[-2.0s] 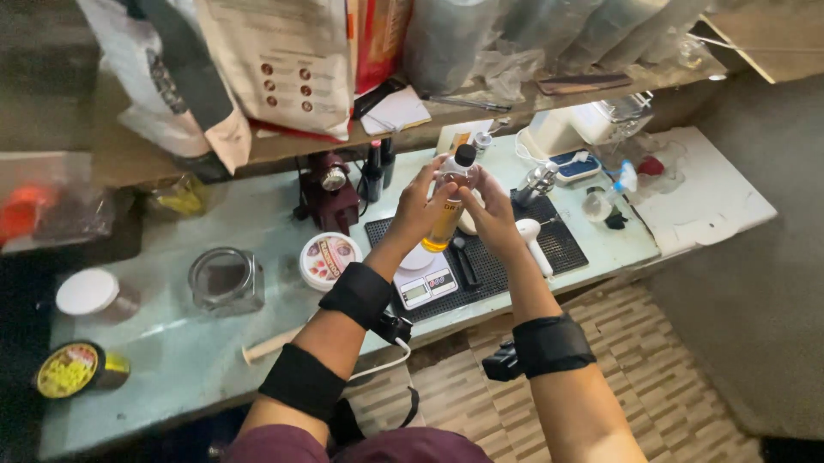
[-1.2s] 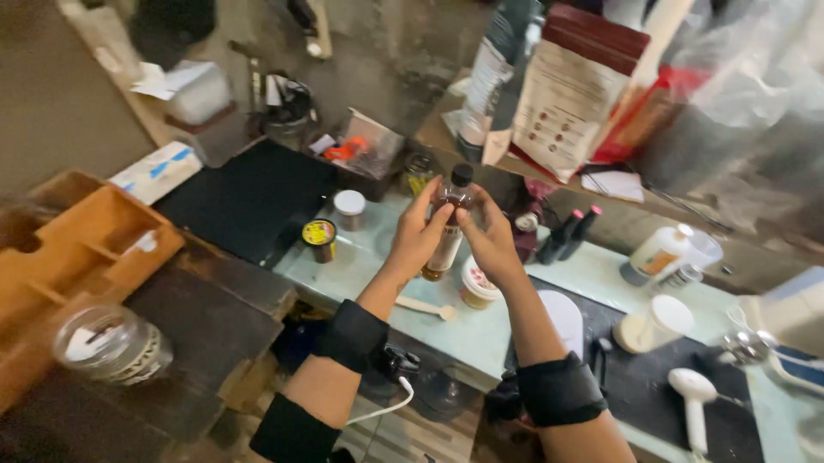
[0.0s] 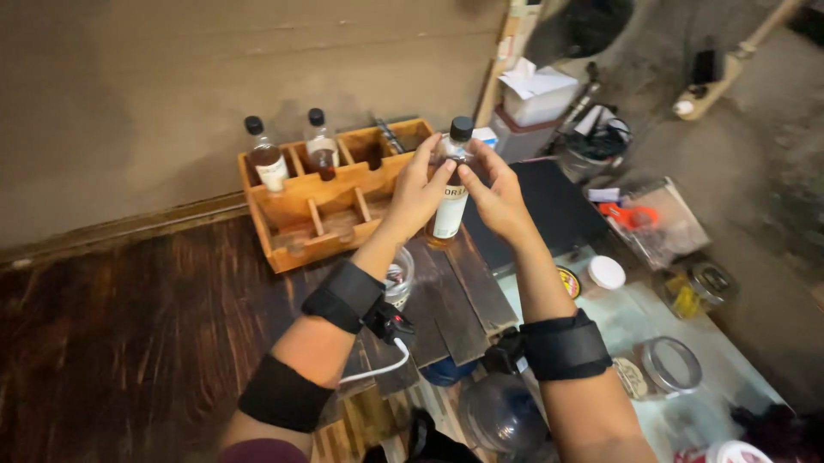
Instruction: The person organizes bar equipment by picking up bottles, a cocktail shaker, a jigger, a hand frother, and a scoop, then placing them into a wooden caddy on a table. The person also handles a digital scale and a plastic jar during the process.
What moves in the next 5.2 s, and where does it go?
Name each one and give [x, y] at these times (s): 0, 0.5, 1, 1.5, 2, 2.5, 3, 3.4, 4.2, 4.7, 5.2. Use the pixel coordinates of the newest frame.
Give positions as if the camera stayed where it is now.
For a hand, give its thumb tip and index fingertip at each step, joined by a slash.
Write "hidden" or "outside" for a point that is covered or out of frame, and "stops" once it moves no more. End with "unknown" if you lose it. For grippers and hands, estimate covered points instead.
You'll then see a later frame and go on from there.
syrup bottle with black cap and white label: [452, 184] [389, 125] [356, 89] [354, 85] [356, 110] [357, 119] [362, 126] [363, 129] [376, 131] stops
left hand: [450, 165]/[438, 135] [384, 107]/[370, 81] [352, 70]/[339, 46] [350, 70]/[338, 45] [350, 94]/[337, 72] [351, 107]/[336, 87] [355, 123]/[347, 99] [356, 128]/[343, 104] [333, 124]/[332, 126] [334, 179]/[330, 177] [363, 238]/[358, 235]
right hand: [461, 169]/[471, 140] [395, 109]/[398, 84] [359, 72]/[365, 48] [354, 72]/[359, 47] [358, 97]/[364, 75] [358, 111]/[362, 90] [359, 122]/[367, 100] [360, 126]/[367, 105] [373, 112]/[378, 110] [392, 164]/[393, 165] [418, 232]/[424, 230]

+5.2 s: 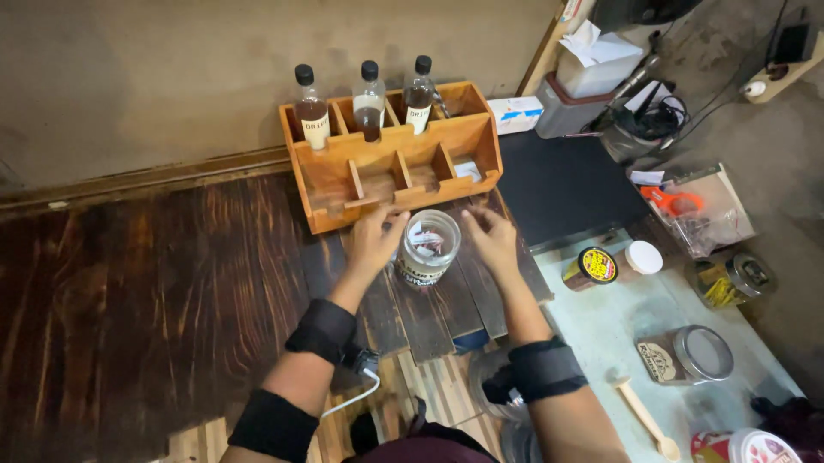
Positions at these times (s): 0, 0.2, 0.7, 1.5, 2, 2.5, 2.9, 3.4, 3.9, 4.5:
clear lettered jar with packets inside: [427, 248] [427, 248] [432, 228] [378, 241] [258, 205] [216, 159] [219, 133] [223, 129] [214, 128] [195, 113]
left hand: [405, 213]/[398, 208] [407, 218]/[400, 212] [413, 219]/[407, 206] [350, 227]/[347, 212] [221, 192]/[221, 179] [186, 147]/[191, 136] [190, 119]/[197, 110] [194, 115]/[200, 110] [190, 121]/[196, 117] [220, 127]/[219, 133]
right hand: [464, 211]/[468, 208] [456, 220]/[458, 217] [457, 216]/[453, 211] [402, 217]/[389, 216] [284, 179]/[283, 176] [231, 130]/[237, 126] [236, 108]/[244, 107] [241, 104]/[250, 106] [230, 105]/[239, 105] [273, 126]/[281, 139]

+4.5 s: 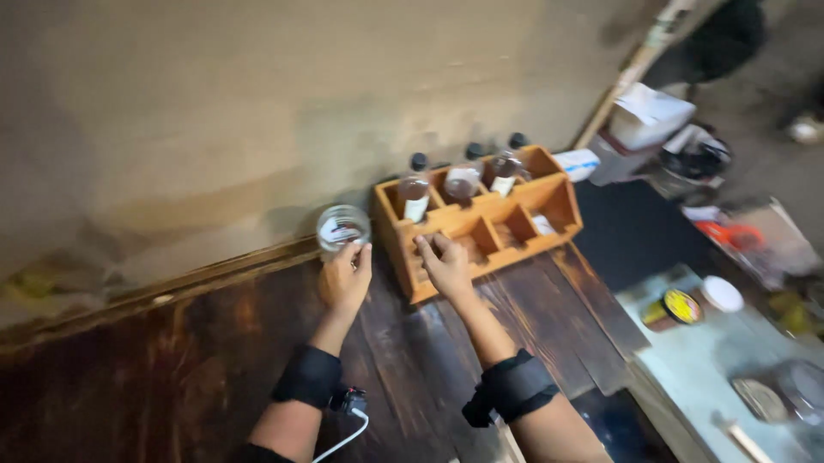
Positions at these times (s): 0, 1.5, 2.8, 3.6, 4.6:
left hand: [367, 244]/[361, 248] outside outside outside outside
right hand: [418, 240]/[418, 248] outside outside outside outside

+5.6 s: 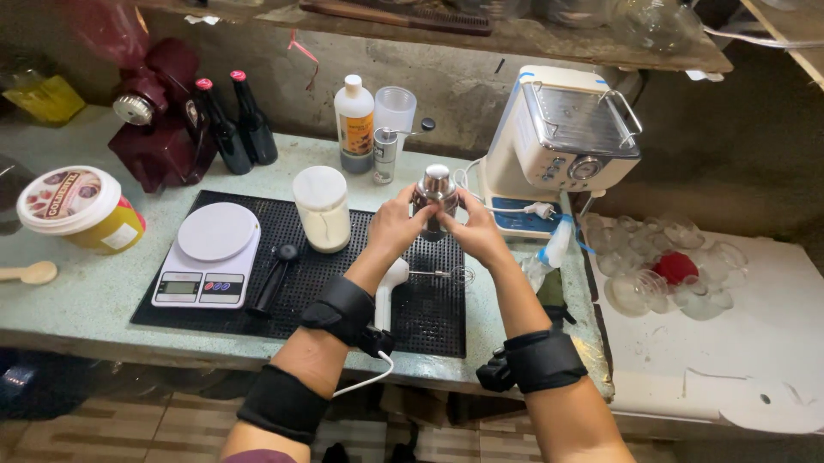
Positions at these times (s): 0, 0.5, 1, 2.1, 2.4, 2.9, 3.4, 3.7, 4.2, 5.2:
steel cocktail shaker: [435, 201] [353, 184] outside outside outside hidden hidden hidden hidden hidden
left hand: [436, 209]/[420, 190] [347, 207]/[309, 177] outside outside outside unknown
right hand: [437, 214]/[440, 195] [352, 216]/[352, 190] outside outside outside unknown

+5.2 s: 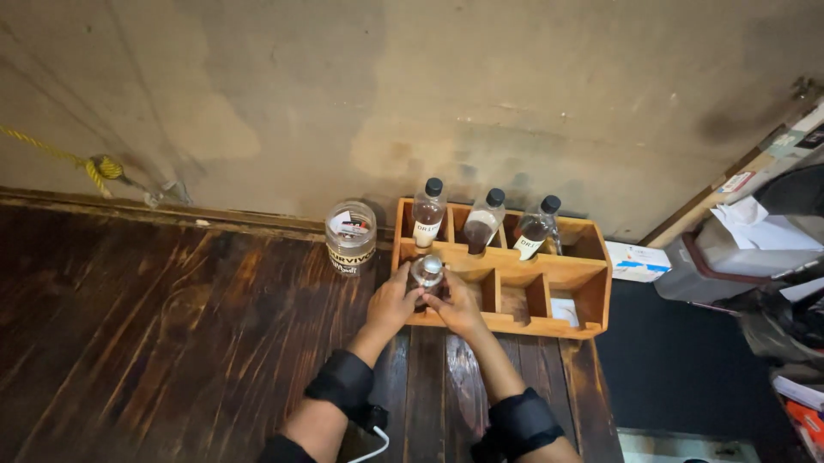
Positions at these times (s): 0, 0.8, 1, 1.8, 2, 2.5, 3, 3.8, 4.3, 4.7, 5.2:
steel cocktail shaker: [426, 279] [419, 280] [418, 282] [404, 303] [404, 303] [404, 303] hidden hidden hidden hidden hidden
left hand: [422, 289]/[406, 259] [409, 288]/[400, 261] [408, 289]/[401, 262] [469, 313]/[454, 314] [503, 362]/[489, 356] outside outside unknown
right hand: [423, 297]/[433, 268] [420, 295]/[436, 266] [418, 296]/[436, 266] [518, 323]/[515, 325] [561, 392]/[557, 389] outside outside unknown

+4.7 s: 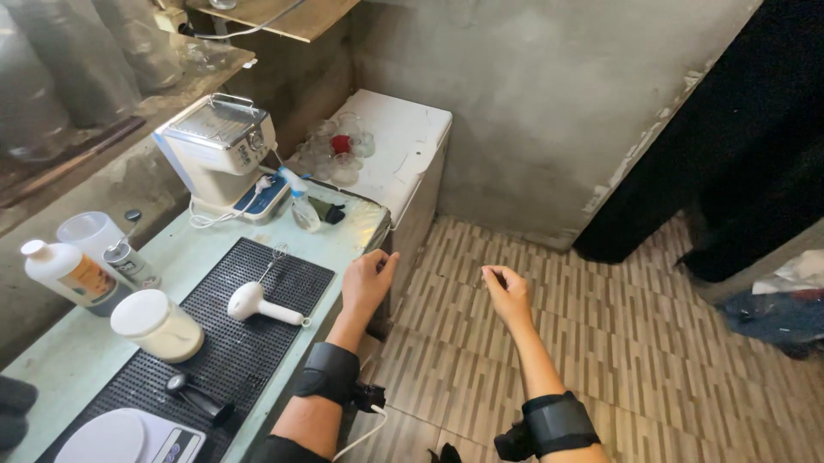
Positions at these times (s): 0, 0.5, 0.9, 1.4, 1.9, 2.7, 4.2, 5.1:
steel hand-crank coffee grinder: [131, 265] [131, 265] [131, 265] [131, 265] [131, 265] [131, 265] [111, 252] [124, 221]
left hand: [396, 256]/[387, 264] [403, 235]/[393, 245] [354, 220]/[347, 231] [241, 224]/[238, 237] [196, 235]/[197, 247] [181, 241]/[178, 252] [129, 241]/[100, 251] [129, 218]/[107, 219]
right hand: [486, 271]/[484, 271] [467, 237]/[466, 238] [415, 202]/[415, 202] [284, 195]/[284, 196] [217, 202]/[215, 203] [179, 221]/[179, 222] [124, 247]/[112, 247] [130, 217]/[117, 216]

